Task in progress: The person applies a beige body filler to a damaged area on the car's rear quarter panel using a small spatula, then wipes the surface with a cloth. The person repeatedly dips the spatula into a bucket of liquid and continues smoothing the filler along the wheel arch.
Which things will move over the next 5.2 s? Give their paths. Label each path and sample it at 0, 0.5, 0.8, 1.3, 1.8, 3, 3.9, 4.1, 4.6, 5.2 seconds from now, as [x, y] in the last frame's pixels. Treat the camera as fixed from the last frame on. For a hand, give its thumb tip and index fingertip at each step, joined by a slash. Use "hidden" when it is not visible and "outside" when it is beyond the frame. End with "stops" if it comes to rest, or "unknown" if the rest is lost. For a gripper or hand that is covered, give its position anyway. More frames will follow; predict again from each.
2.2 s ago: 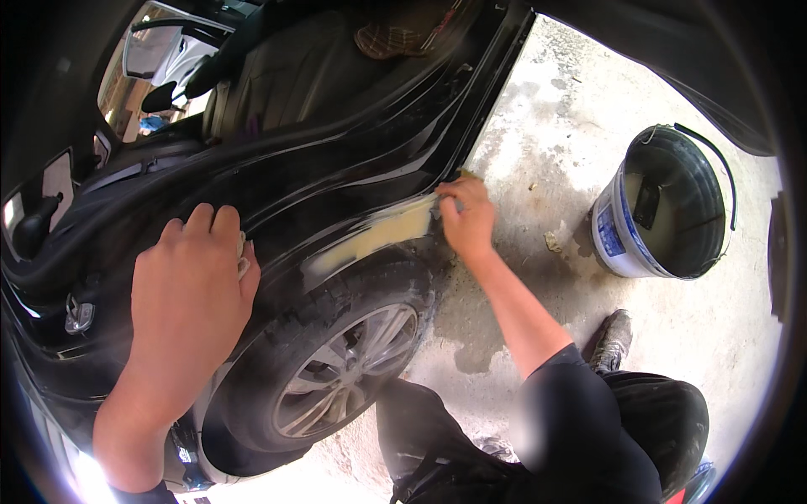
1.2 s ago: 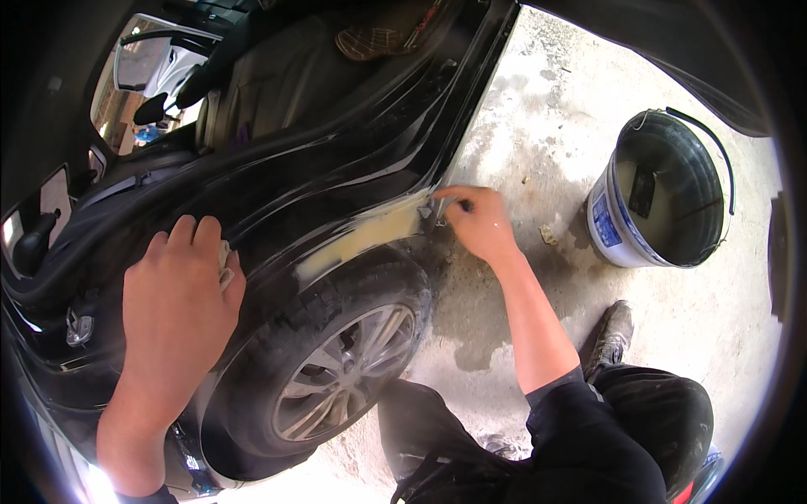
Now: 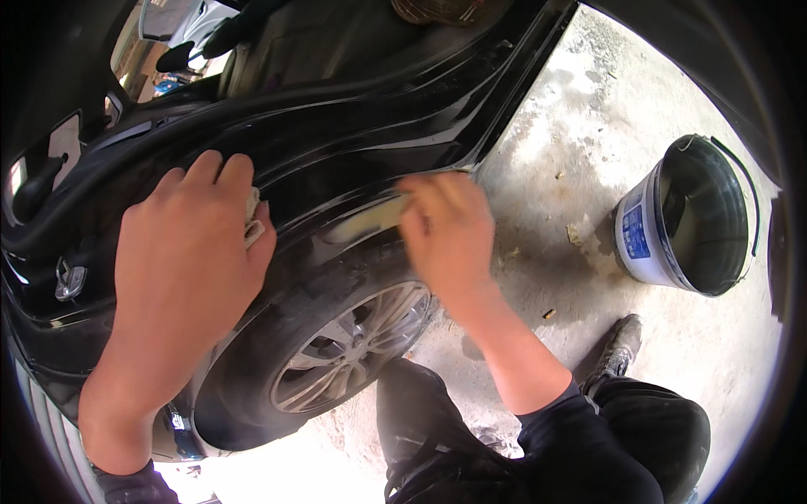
small black sanding block with sandpaper: [467, 168] [422, 178] [418, 183] [433, 205] [439, 201] [429, 179] [460, 173] [427, 175] [439, 172] [484, 164]
crumpled beige cloth: [252, 217] [281, 220] [274, 221] [263, 225] [281, 228] [270, 233] [249, 235] stops
left hand: [247, 206]/[232, 198] [238, 217]/[222, 206] [237, 219]/[224, 202] [250, 223]/[231, 213] [257, 221]/[238, 205] [250, 230]/[232, 215] [243, 230]/[229, 219] [248, 238]/[234, 227] [231, 235]/[216, 223] [246, 230]/[229, 218]
right hand: [415, 198]/[405, 181] [408, 201]/[395, 185] [397, 202]/[380, 186] [423, 204]/[414, 189] [422, 193]/[411, 179] [402, 202]/[393, 185] [408, 199]/[414, 177] [395, 211]/[393, 187] [396, 207]/[392, 187] [464, 187]/[460, 174]

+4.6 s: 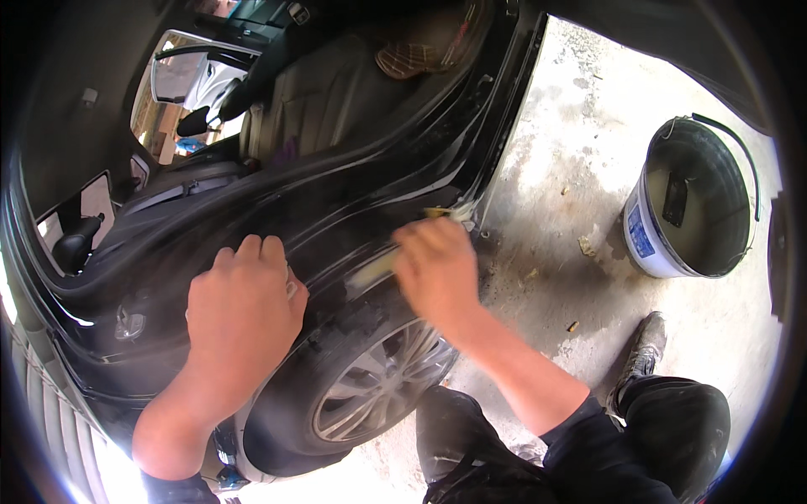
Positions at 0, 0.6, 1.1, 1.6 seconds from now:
small black sanding block with sandpaper: [436, 217] [483, 198] [440, 220] [424, 224]
right hand: [404, 251]/[398, 235] [468, 222]/[463, 211] [415, 247]/[407, 233] [399, 261]/[389, 246]

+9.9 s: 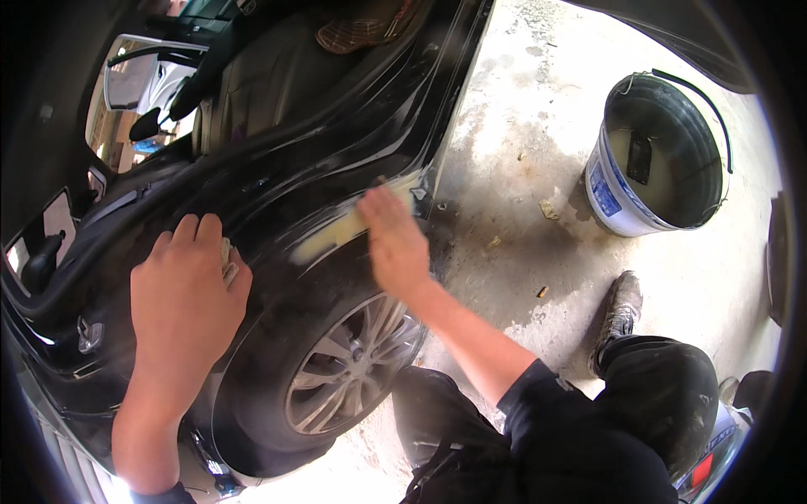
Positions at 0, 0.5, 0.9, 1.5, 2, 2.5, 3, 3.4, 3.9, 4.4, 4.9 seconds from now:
small black sanding block with sandpaper: hidden hidden [442, 201] [316, 323] [368, 235] [362, 240] [305, 281] [354, 243] [311, 289] [342, 252] [348, 249]
crumpled beige cloth: hidden [224, 262] [225, 260] [231, 259] [234, 253] [244, 254] [255, 248] [255, 250] [248, 256] [243, 276] [235, 274]
right hand: [384, 228]/[366, 198] [422, 201]/[417, 172] [442, 203]/[440, 162] [320, 314]/[289, 235] [352, 223]/[368, 211] [333, 230]/[347, 225] [291, 248]/[309, 248] [324, 233]/[337, 239] [298, 250]/[313, 255] [309, 237]/[322, 247] [309, 236]/[320, 248]

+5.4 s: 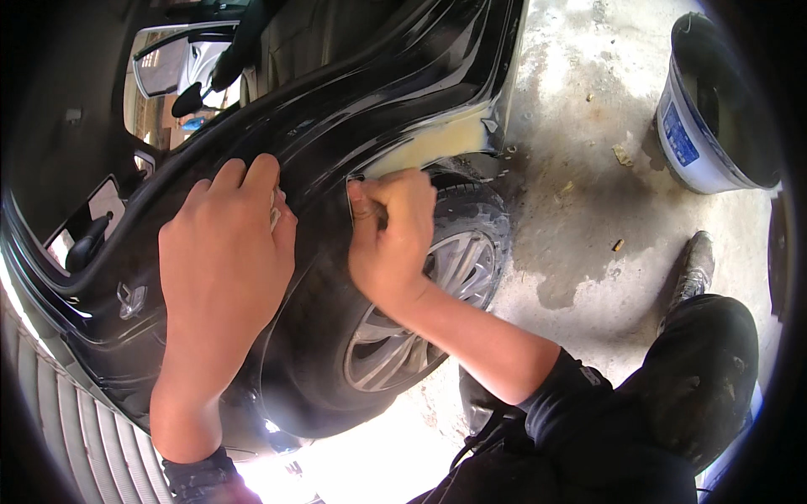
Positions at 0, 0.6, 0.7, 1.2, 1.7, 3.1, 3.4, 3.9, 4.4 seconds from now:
small black sanding block with sandpaper: [375, 212] [374, 212] [414, 184] [378, 209] [460, 155] [468, 149] [510, 155] [487, 183] [381, 242]
right hand: [364, 175]/[376, 185] [363, 170]/[375, 178] [375, 163]/[387, 171] [366, 175]/[378, 179] [446, 131]/[456, 136] [451, 127]/[463, 141] [505, 140]/[508, 153] [486, 177]/[495, 153] [386, 244]/[403, 152]

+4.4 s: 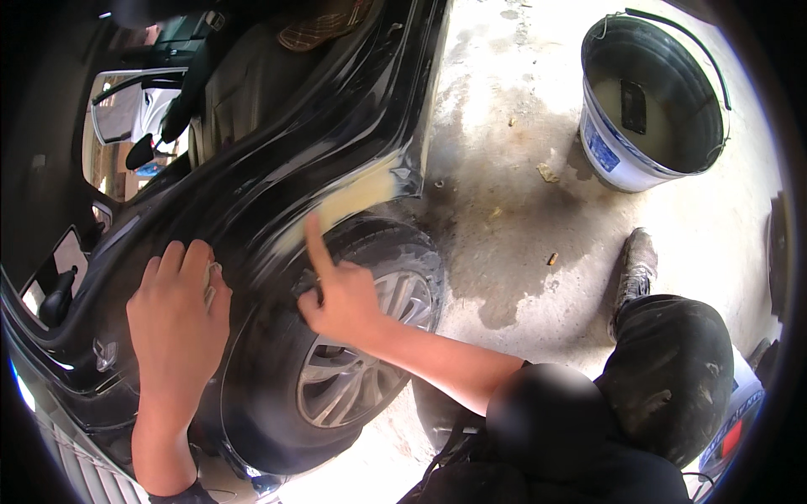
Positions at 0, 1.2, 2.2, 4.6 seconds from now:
small black sanding block with sandpaper: [310, 292] [413, 206] [499, 206] hidden
crumpled beige cloth: [211, 283] [245, 284] [443, 197] [210, 281]
left hand: [210, 274]/[204, 265] [242, 272]/[227, 266] [458, 220]/[453, 208] [188, 270]/[166, 258]
right hand: [317, 292]/[320, 210] [410, 211]/[428, 157] [498, 198]/[502, 187] [710, 376]/[708, 373]

